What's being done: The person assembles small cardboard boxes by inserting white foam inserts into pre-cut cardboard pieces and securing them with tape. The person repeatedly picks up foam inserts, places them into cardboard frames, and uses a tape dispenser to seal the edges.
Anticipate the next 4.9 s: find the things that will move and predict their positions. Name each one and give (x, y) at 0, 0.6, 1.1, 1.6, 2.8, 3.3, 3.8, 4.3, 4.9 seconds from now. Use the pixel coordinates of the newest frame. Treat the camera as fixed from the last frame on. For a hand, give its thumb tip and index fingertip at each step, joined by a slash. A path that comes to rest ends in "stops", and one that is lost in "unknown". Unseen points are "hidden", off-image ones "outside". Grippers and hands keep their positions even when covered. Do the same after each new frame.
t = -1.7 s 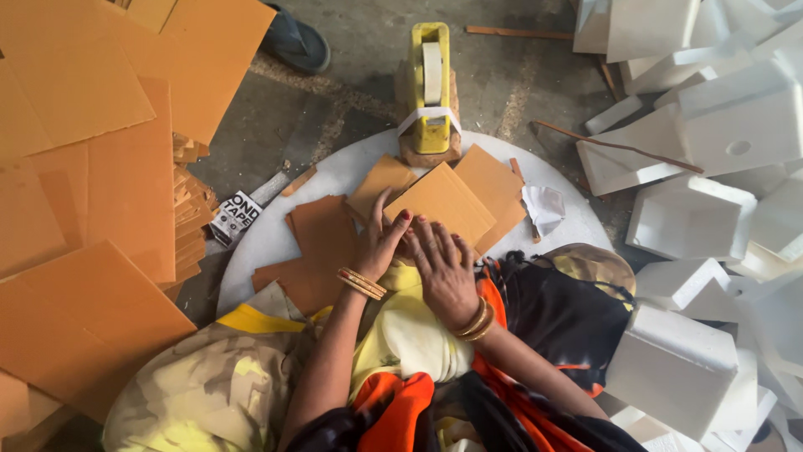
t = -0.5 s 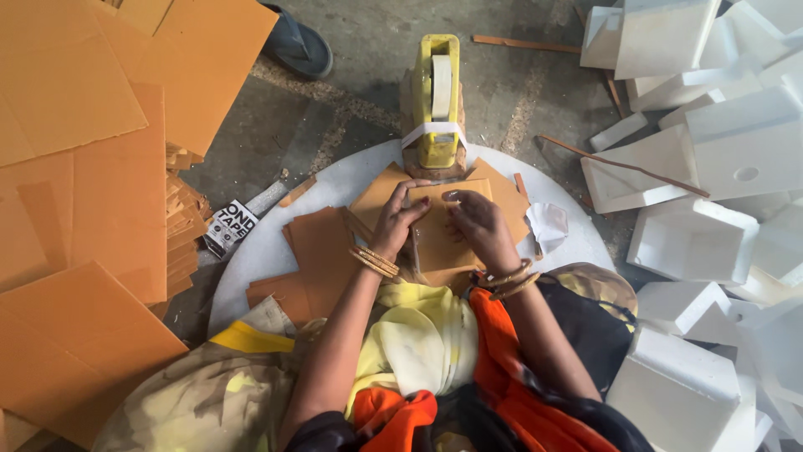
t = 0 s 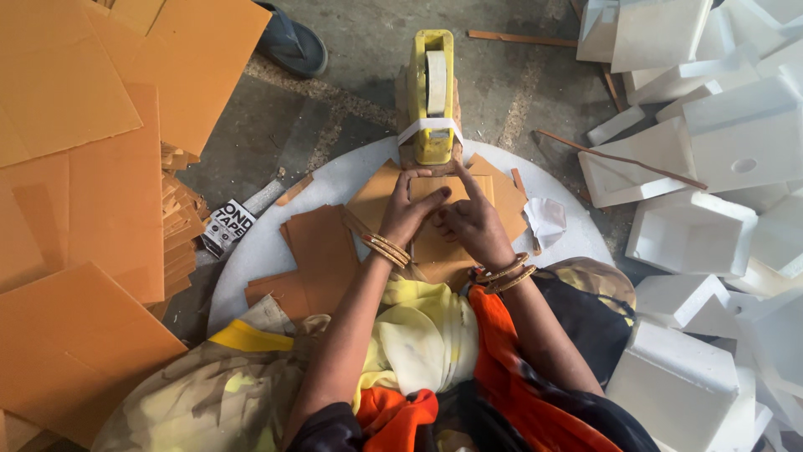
cardboard-covered foam corner box: (445, 226) (449, 224) (450, 222) (458, 248) (457, 250) (430, 252) (419, 296) hidden hidden
white foam corner insert: (684, 304) (684, 304) (684, 304) (684, 304) (684, 304) (684, 304) (684, 304) (684, 304) (666, 295)
left hand: (441, 190)/(430, 177) (444, 217)/(430, 175) (445, 214)/(431, 174) (452, 255)/(437, 213) (447, 293)/(432, 223) (424, 287)/(396, 227) (376, 250)/(360, 208) (377, 236)/(366, 204) (388, 224)/(365, 183)
right hand: (446, 214)/(459, 165) (457, 181)/(481, 130) (441, 156)/(453, 112) (446, 185)/(452, 135) (457, 198)/(471, 160) (429, 203)/(437, 195) (437, 277)/(435, 258) (734, 186)/(759, 168) (632, 292)/(670, 272)

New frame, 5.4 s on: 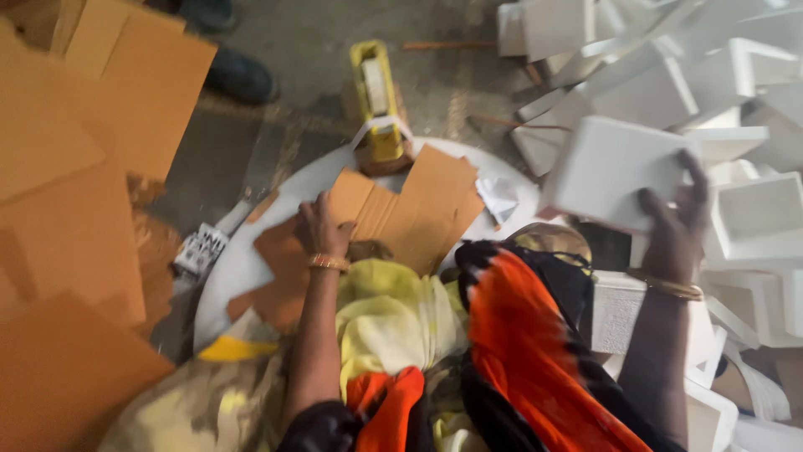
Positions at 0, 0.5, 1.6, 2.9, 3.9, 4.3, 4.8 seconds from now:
white foam corner insert: (617, 173) (429, 223) (415, 232) (393, 215) (416, 207) (409, 220) (402, 224)
stack of L-shaped orange cardboard pieces: (282, 276) (282, 276) (282, 276) (282, 276) (300, 289) (411, 82) (477, 144)
creased tan cardboard piece: (404, 213) (394, 198) (417, 191) (433, 196) stops
left hand: (354, 225)/(327, 196) (366, 200)/(350, 197) (391, 235)/(376, 207) (403, 201)/(380, 170) (414, 207)/(390, 180) (405, 209)/(379, 178) (390, 216)/(374, 187)
right hand: (633, 201)/(670, 161) (414, 247)/(451, 187) (442, 183)/(446, 174) (391, 228)/(395, 212) (299, 265)/(293, 249) (492, 59)/(492, 34) (510, 113)/(524, 75)

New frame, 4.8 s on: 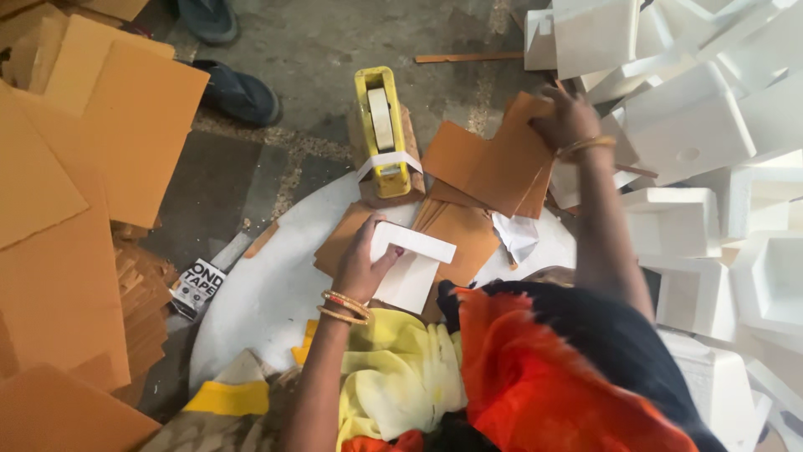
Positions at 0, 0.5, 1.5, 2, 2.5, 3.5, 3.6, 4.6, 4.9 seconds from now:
white foam corner insert: (409, 264) (409, 264) (410, 229) (410, 218) (403, 221) (377, 220) (379, 218) (391, 214) (392, 215)
L-shaped orange cardboard piece: hidden (494, 155) (443, 263) (426, 243) (416, 245) (401, 240) (403, 238) (412, 243) (411, 240)
left hand: (398, 248)/(381, 216) (399, 251)/(381, 218) (405, 229)/(383, 198) (402, 222)/(381, 198) (404, 231)/(376, 200) (379, 224)/(355, 205) (379, 223)/(355, 206) (393, 218)/(366, 202) (391, 222)/(366, 202)
right hand: (533, 129)/(550, 88) (468, 188)/(474, 139) (404, 323)/(415, 277) (401, 282)/(401, 245) (388, 293)/(395, 239) (375, 295)/(371, 241) (379, 296)/(373, 245) (416, 232)/(413, 231) (410, 217)/(417, 223)

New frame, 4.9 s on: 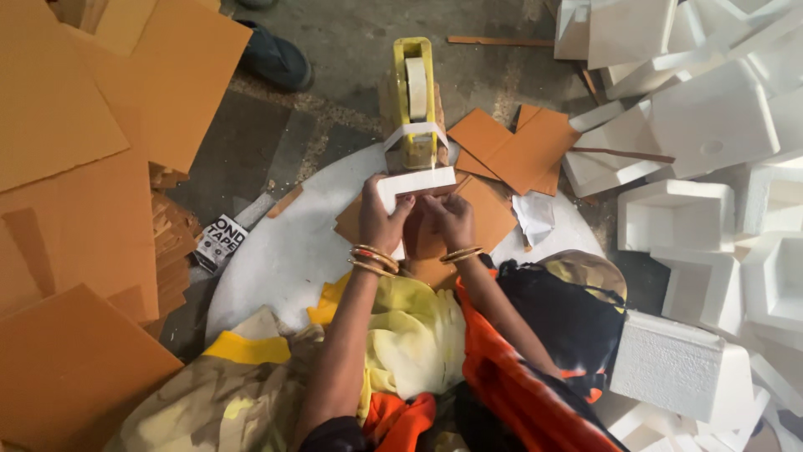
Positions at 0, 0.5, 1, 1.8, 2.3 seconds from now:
white foam corner insert: (412, 191) (398, 192) (386, 190) (407, 213) (422, 221)
L-shaped orange cardboard piece: (427, 218) (417, 223) (412, 222) (430, 241) (437, 248)
left hand: (410, 198)/(387, 177) (399, 197)/(377, 175) (393, 199)/(370, 180) (406, 218)/(387, 193) (415, 226)/(397, 197)
right hand: (427, 196)/(433, 204) (421, 202)/(440, 173) (407, 156)/(421, 126) (424, 179)/(431, 140) (438, 192)/(447, 151)

